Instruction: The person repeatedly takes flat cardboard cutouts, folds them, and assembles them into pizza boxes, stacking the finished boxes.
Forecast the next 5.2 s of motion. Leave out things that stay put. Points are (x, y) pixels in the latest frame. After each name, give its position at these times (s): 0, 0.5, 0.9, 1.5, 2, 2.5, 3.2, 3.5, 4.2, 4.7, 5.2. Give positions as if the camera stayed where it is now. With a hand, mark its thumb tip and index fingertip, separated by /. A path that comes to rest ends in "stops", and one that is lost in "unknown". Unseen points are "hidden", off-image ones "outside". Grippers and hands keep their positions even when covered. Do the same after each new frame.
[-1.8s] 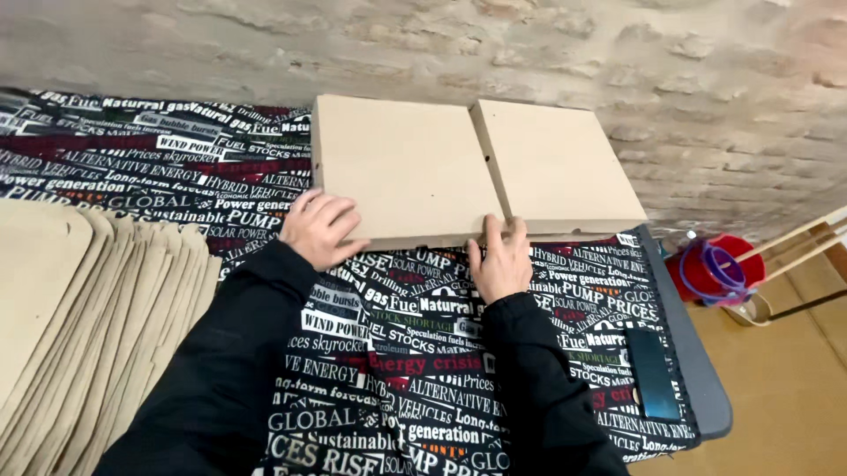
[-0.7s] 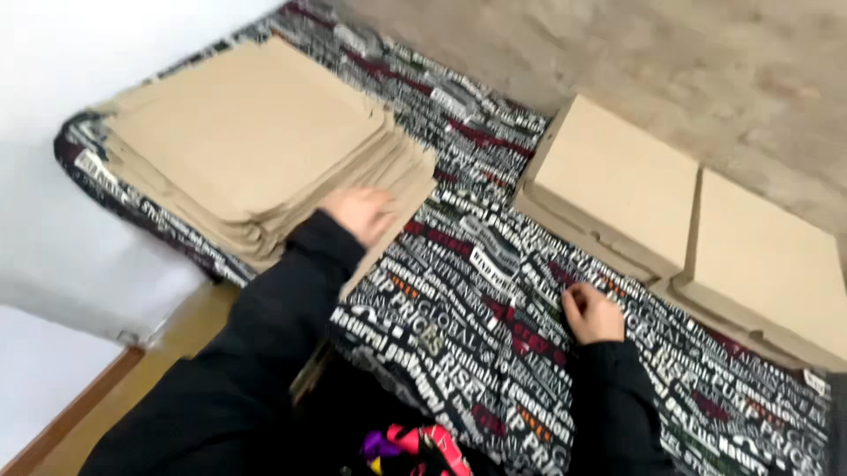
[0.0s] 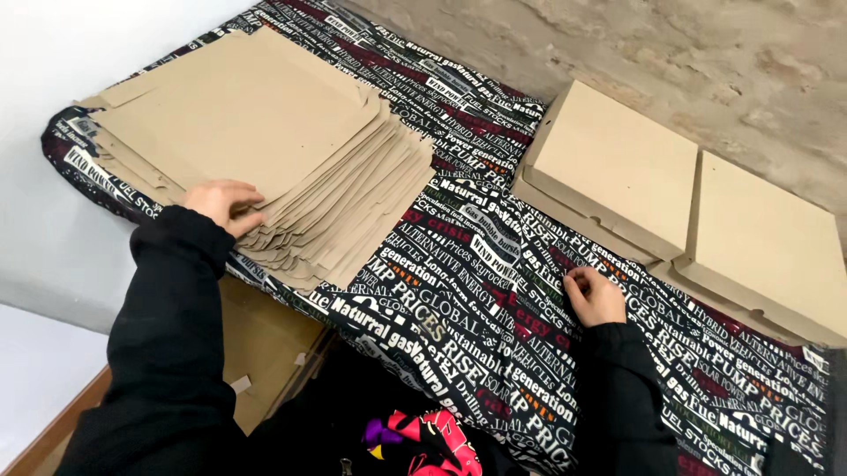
cardboard pizza box base: (238, 119) (255, 117) (437, 227) (434, 230) (436, 230) (444, 225) (443, 221) (441, 226) (482, 256) (569, 289) (560, 293)
left hand: (261, 213)/(259, 199) (276, 200)/(282, 195) (373, 310)/(383, 309) (378, 327)/(368, 322) (390, 328)/(387, 314) (387, 330)/(387, 322) (391, 330)/(386, 325) (393, 330)/(389, 327) (402, 352)/(400, 349) (465, 328)/(461, 316) (464, 336)/(477, 302)
right hand: (566, 280)/(570, 276) (568, 280)/(572, 272) (542, 287)/(587, 238) (524, 294)/(533, 288) (518, 305)/(529, 270) (563, 280)/(575, 246) (565, 276)/(564, 244) (568, 266)/(552, 245) (587, 305)/(582, 269) (629, 354)/(635, 325) (649, 338)/(655, 338)

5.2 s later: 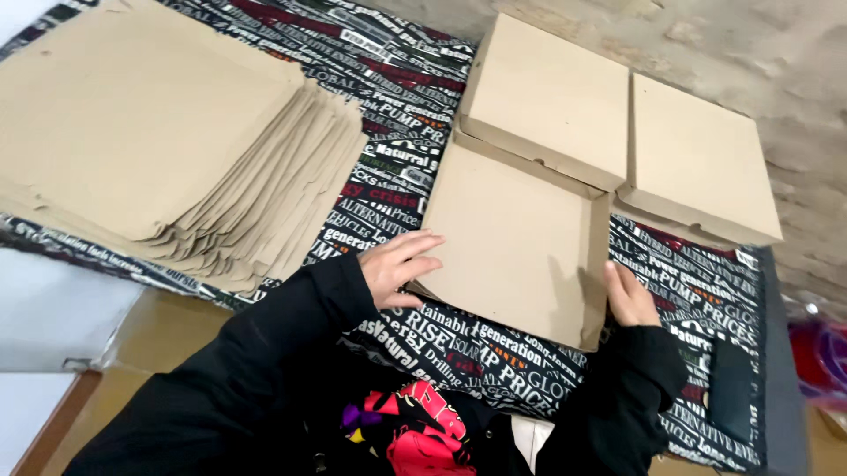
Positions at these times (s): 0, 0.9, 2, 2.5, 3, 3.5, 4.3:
cardboard pizza box lid: (139, 119) (85, 132) (231, 169) (235, 166) (250, 165) stops
left hand: (425, 303)/(432, 265) (169, 215)/(176, 216) (224, 296)/(207, 299) (224, 291)/(199, 304) (240, 293)/(223, 301) (228, 301)/(223, 299) (177, 311)/(165, 304)
right hand: (603, 268)/(608, 266) (393, 309)/(390, 289) (276, 279)/(281, 265) (280, 278)/(284, 266) (285, 279)/(289, 268) (290, 276)/(296, 265) (411, 298)/(407, 276)

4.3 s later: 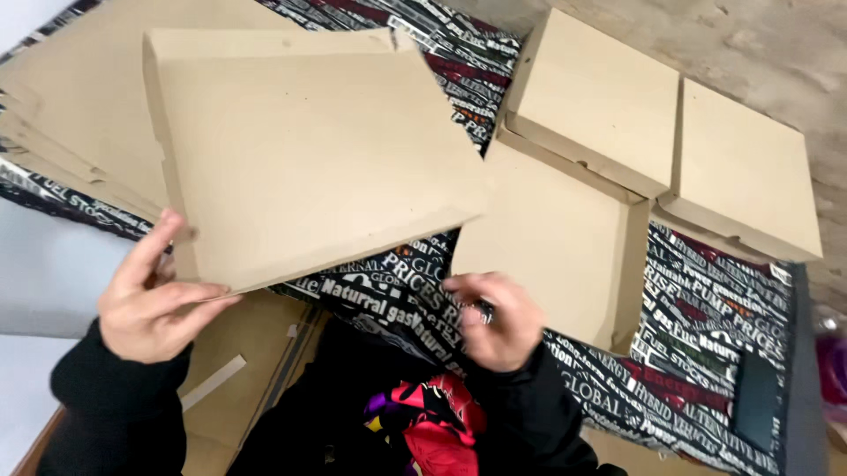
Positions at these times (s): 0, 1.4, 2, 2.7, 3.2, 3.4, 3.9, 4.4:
cardboard pizza box lid: (311, 156) (458, 340) (435, 330) (440, 337) (479, 268) (564, 247) outside (814, 278)
left hand: (236, 297)/(225, 290) (385, 183)/(402, 176) (365, 160)/(389, 162) (371, 189)/(394, 175) (390, 124)/(411, 100) (432, 140)/(454, 122) (465, 286)/(457, 283) (445, 285)/(439, 289)
right hand: (468, 302)/(464, 280) (652, 261)/(612, 235) (604, 250)/(569, 231) (621, 256)/(588, 228) (588, 353)/(587, 307) (657, 383)/(660, 341) (779, 415)/outside (675, 362)/(750, 365)

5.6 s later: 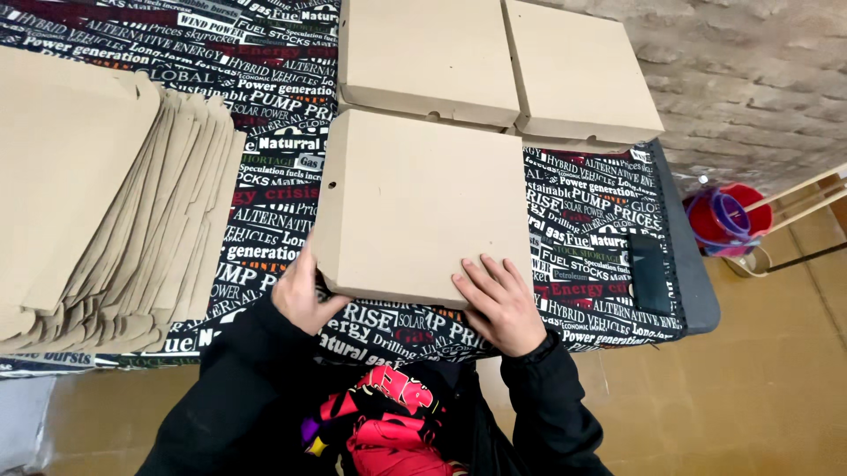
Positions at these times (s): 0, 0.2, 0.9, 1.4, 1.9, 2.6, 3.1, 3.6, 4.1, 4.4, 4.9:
cardboard pizza box lid: (426, 208) (429, 212) (424, 213) (418, 211) (415, 219) (409, 234) (402, 228) (430, 121) (448, 52) (436, 23) (445, 19)
left hand: (353, 291)/(313, 246) (353, 320)/(315, 235) (376, 115)/(349, 117) (358, 97)/(356, 96) (353, 109)/(350, 106) (353, 110)/(350, 125) (340, 97)/(354, 100) outside/(347, 0) (393, 115)/(394, 70) (384, 81)/(383, 32) (363, 67)/(370, 41)
right hand: (464, 308)/(452, 277) (465, 318)/(456, 279) (504, 293)/(526, 258) (480, 304)/(518, 253) (480, 308)/(514, 260) (479, 326)/(507, 277) (476, 315)/(506, 277) (535, 198)/(554, 165) (506, 147)/(534, 95) (459, 178)/(472, 145) (455, 188)/(458, 164)

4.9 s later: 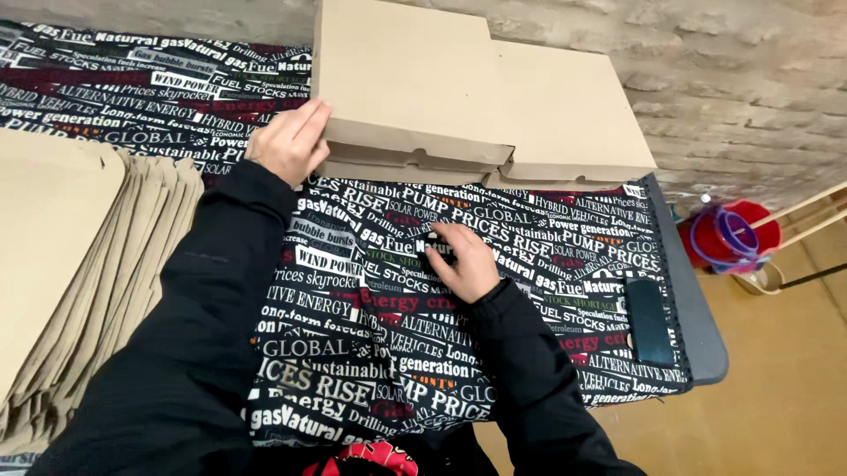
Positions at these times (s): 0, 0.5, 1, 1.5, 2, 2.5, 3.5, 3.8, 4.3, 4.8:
cardboard pizza box base: (46, 238) (46, 238) (46, 238) (46, 238) outside outside (235, 346) (249, 345) (244, 341) (249, 336)
left hand: (326, 131)/(330, 106) (310, 131)/(317, 105) (322, 137)/(335, 107) (312, 175)/(304, 125) (35, 361)/(2, 364) outside outside/(333, 432) outside/(327, 466) outside/(325, 465) (318, 458)/(334, 453)
right hand: (428, 249)/(430, 224) (425, 255)/(425, 232) (427, 256)/(424, 232) (426, 255)/(422, 233) (424, 260)/(420, 240) (427, 257)/(425, 241) (418, 242)/(417, 230) (441, 229)/(416, 221) (430, 241)/(420, 221) (443, 227)/(419, 215)

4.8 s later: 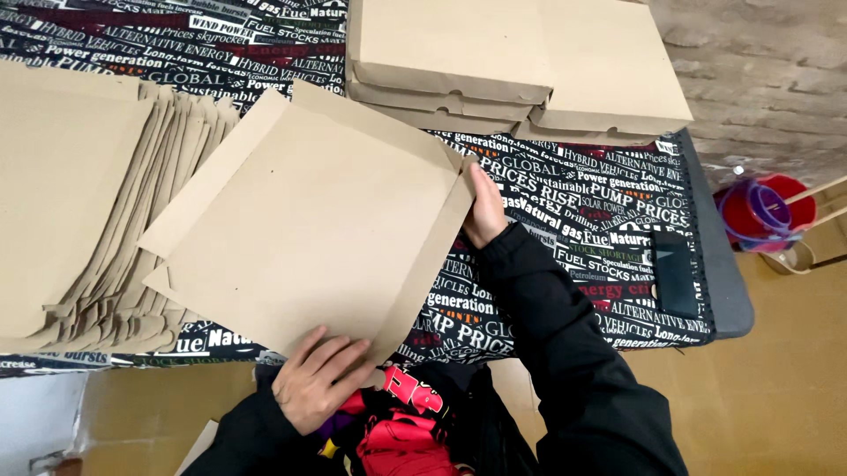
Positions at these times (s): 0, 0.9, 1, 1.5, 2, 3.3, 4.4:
cardboard pizza box base: (307, 222) (293, 229) (294, 228) (301, 224) (308, 225) (311, 214) (388, 220)
left hand: (357, 365)/(371, 361) (341, 358)/(335, 357) (347, 356)/(338, 357) (369, 348)/(358, 334) (393, 365)/(361, 338) (367, 359)/(350, 349) (313, 333)/(283, 281)
right hand: (475, 163)/(451, 153) (454, 176)/(440, 179) (455, 175)/(442, 176) (458, 172)/(446, 170) (463, 172)/(451, 171) (459, 179)/(452, 177) (553, 173)/(558, 161)

